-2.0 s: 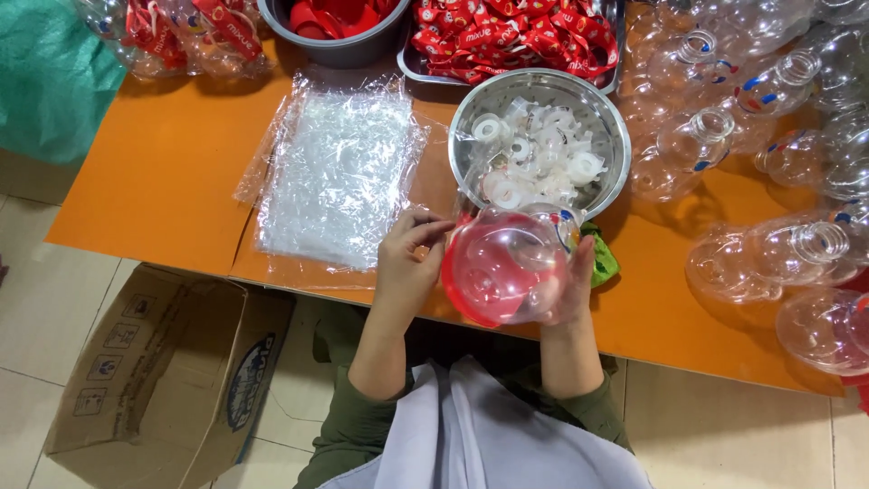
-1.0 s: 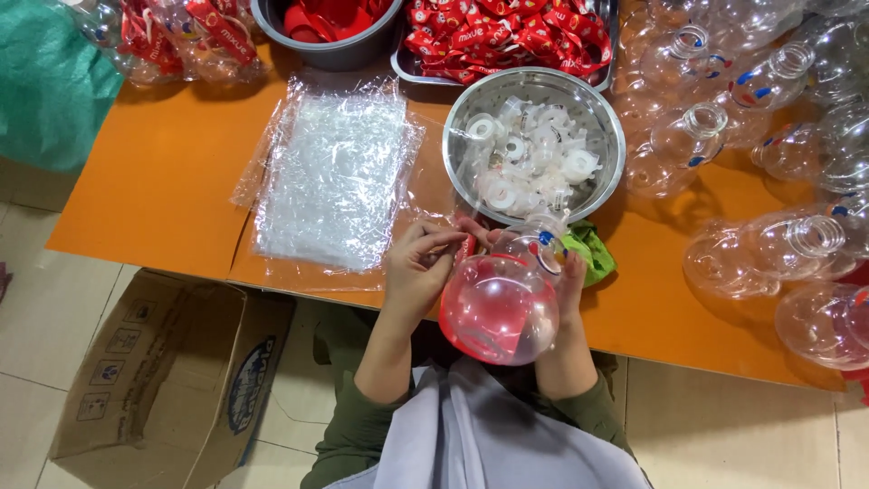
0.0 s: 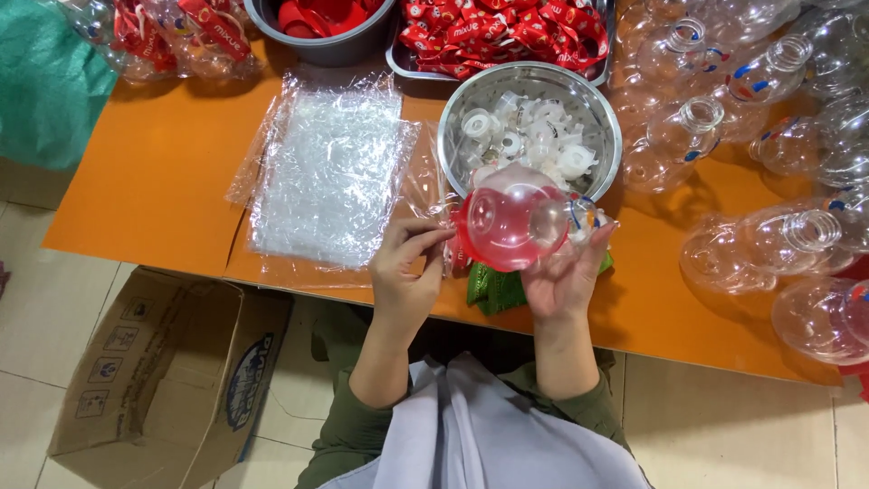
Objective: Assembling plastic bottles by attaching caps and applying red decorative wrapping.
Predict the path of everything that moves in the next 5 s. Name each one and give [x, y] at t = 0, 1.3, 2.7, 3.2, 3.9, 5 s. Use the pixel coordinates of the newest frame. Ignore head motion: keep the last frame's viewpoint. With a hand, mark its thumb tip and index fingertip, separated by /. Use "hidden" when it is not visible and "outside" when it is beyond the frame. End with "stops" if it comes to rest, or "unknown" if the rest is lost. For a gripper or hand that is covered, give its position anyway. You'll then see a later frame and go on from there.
clear snowman-shaped bottle with red collar and white cap: [527, 221] [508, 228] [520, 224] [510, 209] [508, 197] [494, 212]
clear plastic bag: [429, 187] [422, 189] [413, 142] [424, 144] [416, 132] [436, 160]
left hand: [444, 241]/[453, 231] [429, 238]/[438, 225] [495, 215]/[500, 203] [492, 197]/[493, 189] [510, 218]/[513, 207] [422, 242]/[441, 159]
right hand: [610, 224]/[557, 197] [578, 241]/[535, 197] [525, 276]/[578, 225] [525, 254]/[559, 212] [524, 263]/[572, 209] [552, 253]/[560, 211]

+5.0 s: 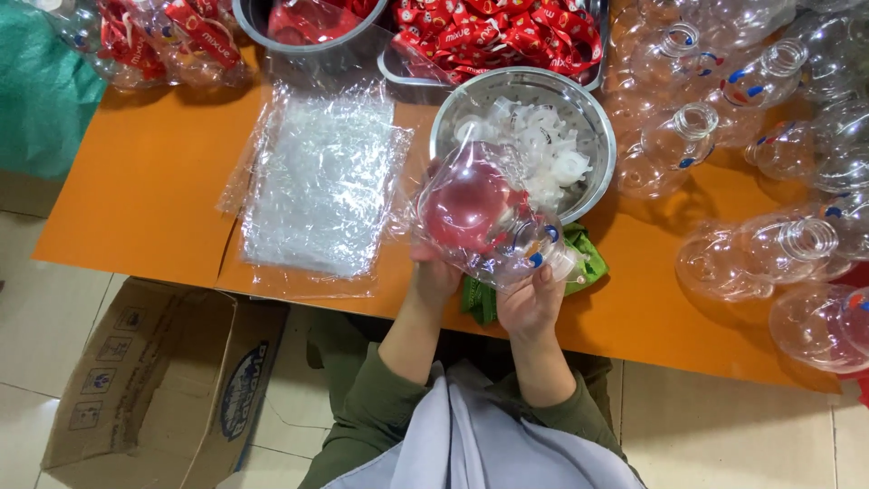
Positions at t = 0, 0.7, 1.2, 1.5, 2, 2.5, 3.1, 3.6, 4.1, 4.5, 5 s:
clear snowman-shaped bottle with red collar and white cap: [492, 221] [500, 215] [486, 220] [480, 219] [481, 214] [454, 200] [425, 187] [418, 195] [414, 187] [420, 199] [378, 185]
clear plastic bag: [432, 170] [440, 175] [449, 181] [452, 188] [464, 200] [438, 209] [422, 211] [416, 212] [405, 193] [416, 204] [385, 194]
left hand: [419, 253]/[437, 168] [457, 260]/[450, 186] [407, 264]/[426, 178] [434, 249]/[434, 186] [472, 236]/[438, 190] [382, 259]/[357, 217] [415, 222]/[396, 133] [441, 231]/[393, 122] [377, 216]/[342, 148] [447, 251]/[421, 159] [407, 208]/[356, 154]
right hand: [550, 263]/[557, 219] [567, 254]/[562, 213] [546, 258]/[546, 211] [530, 268]/[536, 212] [517, 272]/[541, 214] [482, 214]/[493, 156] [414, 192]/[424, 149] [419, 206]/[430, 146] [437, 191]/[441, 131] [430, 206]/[420, 152] [485, 132]/[492, 100]

